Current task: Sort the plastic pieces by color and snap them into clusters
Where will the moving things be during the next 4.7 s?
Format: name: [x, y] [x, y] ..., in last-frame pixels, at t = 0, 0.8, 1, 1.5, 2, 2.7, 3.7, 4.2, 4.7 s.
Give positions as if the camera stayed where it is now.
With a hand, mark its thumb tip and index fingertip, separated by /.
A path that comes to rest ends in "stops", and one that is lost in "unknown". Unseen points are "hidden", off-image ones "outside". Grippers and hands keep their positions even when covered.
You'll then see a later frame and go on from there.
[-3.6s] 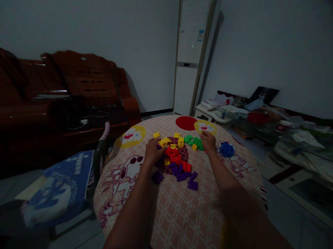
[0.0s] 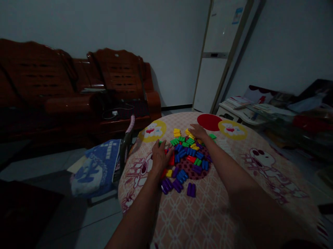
pile of mixed colored plastic pieces: [183, 156] [188, 163] [194, 159] [190, 162] [188, 158] [194, 157] [183, 154] stops
left hand: [172, 148]/[166, 141] [183, 137]/[180, 132] [184, 129]/[180, 123] [192, 139]/[194, 140] [188, 198]/[184, 165] [197, 165]/[199, 150] [219, 163]/[217, 165] [222, 163]/[219, 169] [232, 181]/[227, 184]
right hand: [189, 130]/[189, 126] [197, 147]/[193, 146] [218, 143]/[217, 139] [206, 144]/[201, 144] [223, 146]/[220, 147] [219, 148]/[216, 149] [217, 140]/[215, 135] [199, 139]/[196, 135] [204, 152]/[202, 146]

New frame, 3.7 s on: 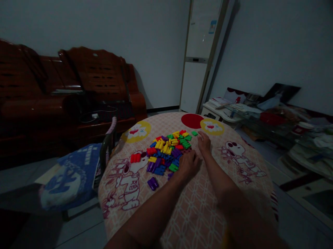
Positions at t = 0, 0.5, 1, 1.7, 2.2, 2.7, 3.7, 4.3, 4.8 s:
green plastic piece: [195, 133] hidden hidden [202, 137] [203, 138] [204, 139] hidden hidden hidden
green plastic piece: hidden hidden [188, 155] [188, 155] [188, 155] [191, 149] hidden hidden hidden
green plastic piece: hidden hidden hidden hidden hidden hidden [180, 141] [189, 135] [197, 129]
left hand: [199, 156]/[197, 159] [200, 156]/[198, 162] [209, 171]/[206, 174] [210, 174]/[205, 176] [209, 176]/[204, 178] stops
right hand: [198, 137]/[196, 132] [182, 137]/[179, 133] [187, 148]/[185, 143] [202, 139]/[200, 134] [196, 141]/[196, 139] [190, 149]/[193, 151] [194, 138]/[194, 140] [175, 139]/[177, 138] [198, 130]/[197, 130]

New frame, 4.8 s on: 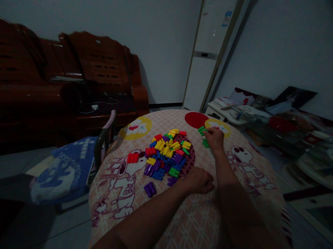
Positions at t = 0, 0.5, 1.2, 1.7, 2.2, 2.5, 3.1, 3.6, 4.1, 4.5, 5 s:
green plastic piece: [202, 131] [210, 140] hidden hidden hidden hidden hidden hidden hidden hidden hidden
green plastic piece: hidden hidden hidden hidden hidden hidden [184, 151] [218, 135] [211, 142] hidden hidden
green plastic piece: hidden hidden hidden hidden hidden hidden hidden [195, 153] [195, 153] [195, 153] [198, 143]
right hand: [203, 132]/[202, 132] [213, 139]/[213, 141] [202, 132]/[200, 135] [162, 134]/[162, 136] [164, 138]/[171, 146] [190, 133]/[188, 141] [184, 148]/[186, 148] [220, 136]/[220, 137] [214, 139]/[213, 143] [204, 140]/[205, 142] [199, 148]/[200, 147]

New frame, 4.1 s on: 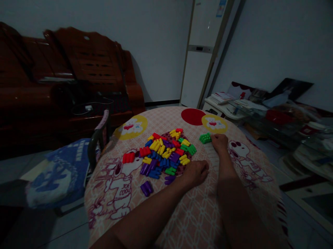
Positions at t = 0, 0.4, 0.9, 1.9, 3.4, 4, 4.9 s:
green plastic piece: [192, 149] [192, 149] [195, 139] [210, 143] [209, 143] [207, 144] hidden
right hand: [211, 135]/[211, 138] [200, 136]/[202, 138] [196, 145]/[197, 143] [213, 139]/[213, 143] [207, 138]/[208, 140] [206, 136]/[208, 137] [207, 144]/[209, 148]

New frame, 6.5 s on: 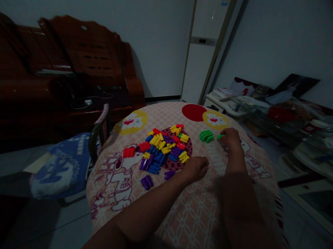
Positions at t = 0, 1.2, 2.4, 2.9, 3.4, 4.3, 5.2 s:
green plastic piece: hidden hidden [169, 141] [174, 134] [213, 142] [209, 141] hidden
green plastic piece: hidden hidden hidden [159, 130] [174, 136] [175, 136] [181, 139]
left hand: [206, 168]/[207, 167] [176, 141]/[177, 137] [158, 147]/[164, 141] [160, 134]/[159, 132] [174, 137]/[174, 134] [175, 138]/[175, 135] [181, 139]/[180, 139]
right hand: [222, 137]/[219, 133] [185, 135]/[178, 134] [170, 145]/[170, 143] [177, 134]/[176, 135] [214, 137]/[217, 143] [209, 149]/[212, 149] [184, 144]/[186, 147]

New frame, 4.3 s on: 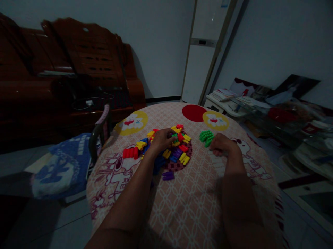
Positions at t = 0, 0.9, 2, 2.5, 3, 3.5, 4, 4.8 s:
green plastic piece: [175, 137] [181, 139] [205, 140] hidden hidden hidden hidden hidden
green plastic piece: hidden hidden hidden hidden hidden [184, 141] [179, 140] [226, 147]
left hand: [175, 138]/[175, 135] [181, 140]/[180, 139] [179, 139]/[180, 138] [179, 139]/[179, 138] [145, 125]/[145, 123] [136, 126]/[136, 123] [139, 126]/[139, 123] [143, 126]/[143, 124]
right hand: [209, 150]/[212, 150] [184, 145]/[186, 147] [205, 141]/[205, 139] [206, 146]/[208, 149] [186, 133]/[183, 133] [178, 144]/[176, 139] [179, 144]/[175, 140] [226, 141]/[225, 141]

